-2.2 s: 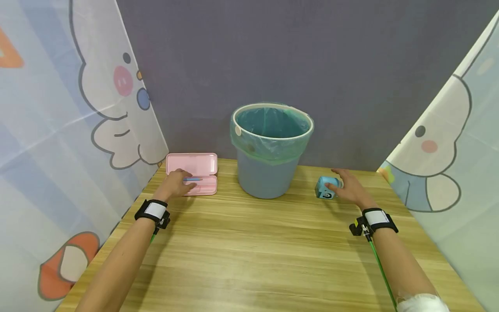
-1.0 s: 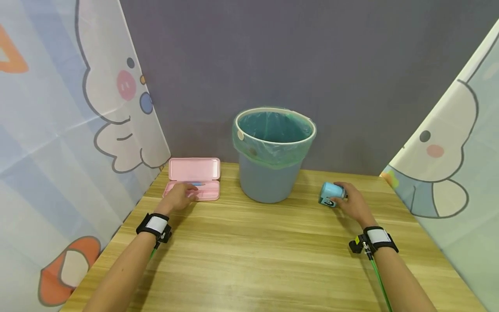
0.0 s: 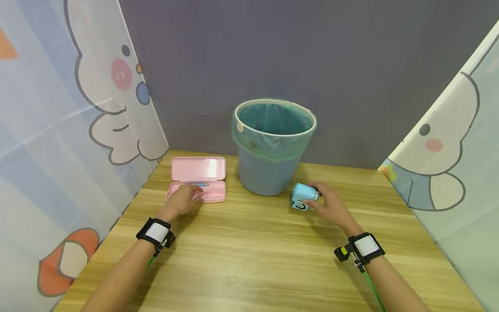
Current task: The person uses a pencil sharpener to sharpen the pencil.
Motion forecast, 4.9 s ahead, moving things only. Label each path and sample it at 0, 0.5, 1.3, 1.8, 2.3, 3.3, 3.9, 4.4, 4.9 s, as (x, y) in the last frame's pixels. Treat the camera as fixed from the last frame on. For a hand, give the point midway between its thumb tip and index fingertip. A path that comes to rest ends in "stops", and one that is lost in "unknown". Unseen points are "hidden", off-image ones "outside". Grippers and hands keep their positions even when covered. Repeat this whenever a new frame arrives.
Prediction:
pink pencil case: (198, 179) (204, 185) (210, 189) stops
blue crank pencil sharpener: (303, 197) (284, 204) (266, 212) stops
blue pencil: (197, 185) (202, 190) (207, 194) (209, 194) (215, 195) (226, 199) (239, 207) (245, 206) hidden
left hand: (198, 198) (205, 205) (213, 210) (203, 196) unknown
right hand: (308, 196) (287, 205) (268, 212) stops

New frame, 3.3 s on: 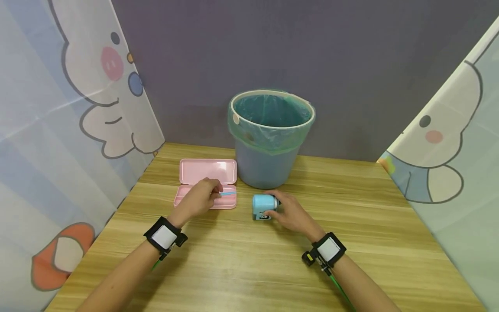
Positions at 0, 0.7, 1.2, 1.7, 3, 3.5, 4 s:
blue pencil: (222, 193) (235, 202) (241, 201) hidden (248, 201) hidden hidden
left hand: (217, 197) (231, 207) (235, 204) unknown
right hand: (264, 207) (264, 207) (264, 206) (264, 207) (262, 207) (277, 212) (280, 223)

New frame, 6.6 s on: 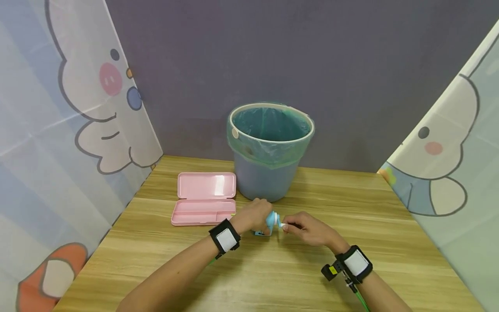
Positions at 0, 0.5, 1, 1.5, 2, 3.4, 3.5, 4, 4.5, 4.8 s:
right hand: (287, 235) (287, 231) (287, 231) (287, 226) (285, 218) (282, 214) (282, 215) (281, 219) (282, 222) (282, 225)

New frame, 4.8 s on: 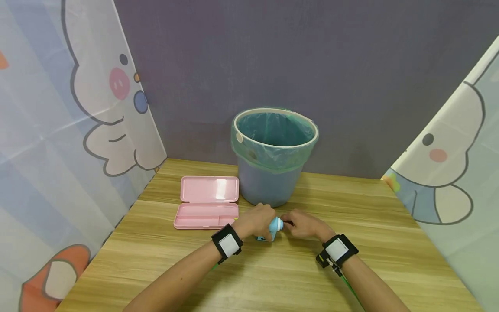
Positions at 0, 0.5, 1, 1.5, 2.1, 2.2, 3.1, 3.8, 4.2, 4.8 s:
right hand: (285, 231) (285, 236) (285, 243) (285, 245) (285, 250) (286, 251) (290, 251) (289, 249) (289, 249) (290, 245)

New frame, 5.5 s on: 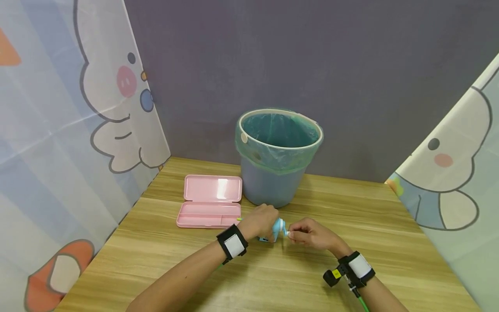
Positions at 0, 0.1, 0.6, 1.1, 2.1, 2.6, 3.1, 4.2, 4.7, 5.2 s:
right hand: (293, 243) (294, 242) (295, 234) (294, 229) (292, 224) (292, 221) (291, 219) (289, 222) (289, 225) (289, 229)

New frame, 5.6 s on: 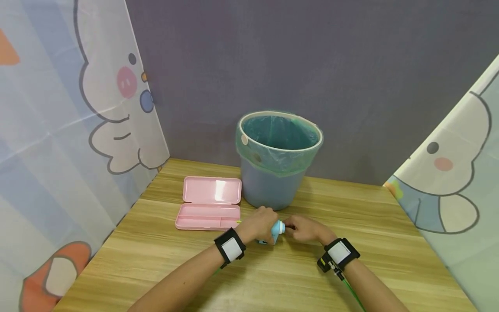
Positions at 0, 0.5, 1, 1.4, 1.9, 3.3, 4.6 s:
right hand: (288, 237) (289, 241) (288, 247) (287, 253) (287, 255) (292, 257) (292, 251)

